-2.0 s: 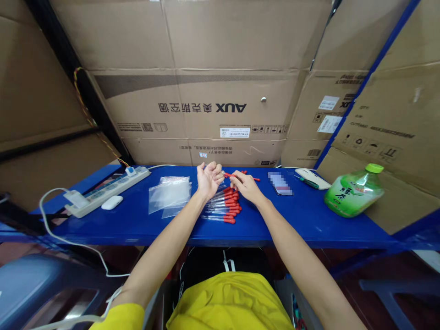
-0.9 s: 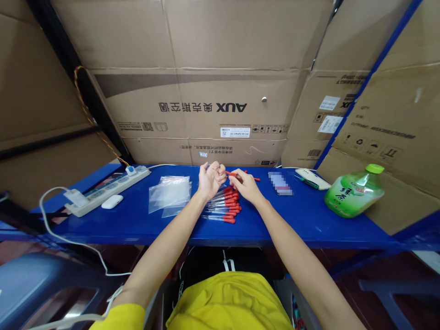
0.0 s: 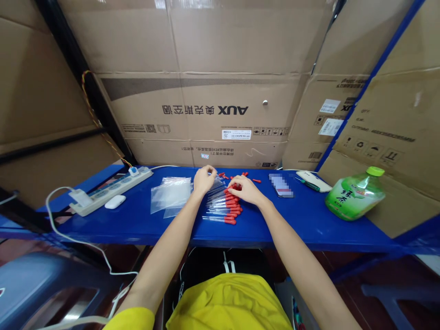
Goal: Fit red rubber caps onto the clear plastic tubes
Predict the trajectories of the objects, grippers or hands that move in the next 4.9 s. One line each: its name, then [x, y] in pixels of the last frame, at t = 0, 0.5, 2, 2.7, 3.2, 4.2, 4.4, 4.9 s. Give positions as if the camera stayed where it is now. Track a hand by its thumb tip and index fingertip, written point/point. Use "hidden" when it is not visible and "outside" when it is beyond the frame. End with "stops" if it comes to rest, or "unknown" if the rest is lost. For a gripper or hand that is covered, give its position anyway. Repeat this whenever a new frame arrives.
red rubber cap: [257, 181] hidden hidden hidden [236, 172] [235, 173] stops
left hand: [215, 172]/[216, 174] [222, 189]/[223, 190] [225, 164]/[226, 172] [222, 167]/[226, 169] [228, 168]/[229, 169] [228, 167]/[231, 170] [228, 168]/[231, 172] [231, 170]/[231, 174]
right hand: [229, 189]/[229, 190] [238, 174]/[237, 182] [248, 174]/[246, 172] [257, 181]/[258, 177] [234, 176]/[235, 175] stops

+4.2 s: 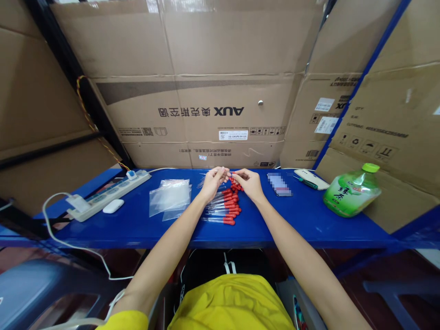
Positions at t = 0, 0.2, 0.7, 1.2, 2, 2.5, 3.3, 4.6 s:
clear plastic tube: [223, 171] [223, 172] [221, 173] [222, 173] [223, 174] [218, 174] [217, 175] [211, 173]
red rubber cap: [232, 173] [232, 174] [232, 175] [232, 175] [233, 175] [231, 176] [230, 178] [224, 177]
left hand: [226, 168]/[229, 171] [226, 169]/[229, 172] [228, 171]/[229, 175] [226, 170]/[230, 173] [223, 169]/[223, 180] [226, 170]/[220, 181] [227, 172]/[220, 183] [203, 161]/[206, 173]
right hand: [233, 175]/[233, 175] [233, 176]/[233, 176] [233, 178]/[232, 178] [234, 177]/[233, 176] [232, 176]/[231, 176] [232, 177]/[232, 175] [231, 179]/[230, 178] [227, 181]/[227, 185]

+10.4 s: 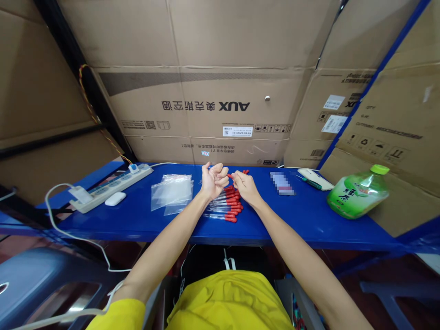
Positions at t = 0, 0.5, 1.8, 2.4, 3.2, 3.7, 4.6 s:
clear plastic tube: [219, 171] [218, 172] [221, 184] hidden hidden hidden hidden
red rubber cap: [231, 175] [231, 176] [236, 184] hidden hidden hidden hidden
clear plastic tube: hidden hidden hidden hidden [229, 166] [223, 171] [220, 169]
left hand: [212, 161]/[214, 173] [212, 161]/[215, 174] [219, 173]/[219, 174] [223, 184]/[224, 186] [225, 163]/[228, 167] [228, 164]/[229, 175] [220, 163]/[226, 170]
right hand: [233, 174]/[236, 184] [233, 174]/[235, 185] [232, 187]/[232, 187] [240, 171]/[239, 179] [242, 168]/[243, 169] [239, 172]/[239, 172] [247, 189]/[245, 182]

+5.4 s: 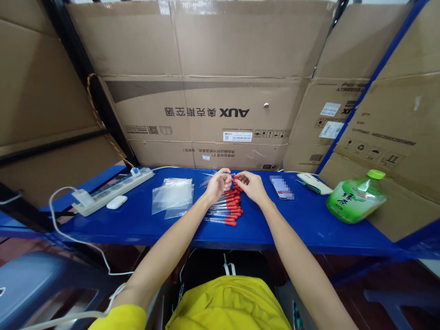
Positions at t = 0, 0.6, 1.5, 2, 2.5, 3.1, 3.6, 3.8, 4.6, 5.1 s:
left hand: [228, 175]/[229, 173] [227, 175]/[228, 173] [227, 179]/[227, 179] [225, 182]/[224, 182] [224, 180]/[222, 181] [225, 180]/[223, 181] [226, 179]/[223, 181] [226, 178]/[222, 181] [233, 184]/[228, 187] [231, 182]/[230, 187]

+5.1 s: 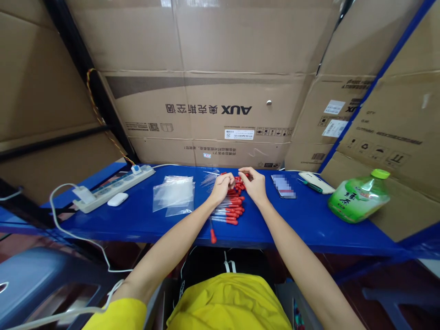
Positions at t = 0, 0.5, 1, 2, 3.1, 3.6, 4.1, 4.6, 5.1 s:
clear plastic tube: [228, 177] [223, 175] [219, 171] [219, 169] [219, 170] [221, 170] [221, 172] stops
red rubber cap: [241, 173] hidden hidden [230, 166] [227, 171] [229, 172] [228, 174] [226, 175] [229, 177]
clear tube with red cap: [212, 229] [209, 234] [219, 213] hidden hidden hidden hidden hidden hidden
left hand: [232, 180]/[231, 185] [231, 180]/[231, 185] [223, 173]/[222, 177] [219, 169]/[214, 174] [220, 169]/[215, 174] [223, 170]/[217, 174] [223, 172]/[217, 175] [222, 173]/[216, 177] [225, 177]/[221, 181]
right hand: [240, 173]/[239, 172] [207, 228]/[212, 222] [224, 217]/[222, 215] [231, 166]/[235, 162] [229, 172]/[230, 170] [229, 173]/[230, 170] [230, 173]/[230, 174] [228, 176]/[228, 177] [229, 177]/[229, 178]

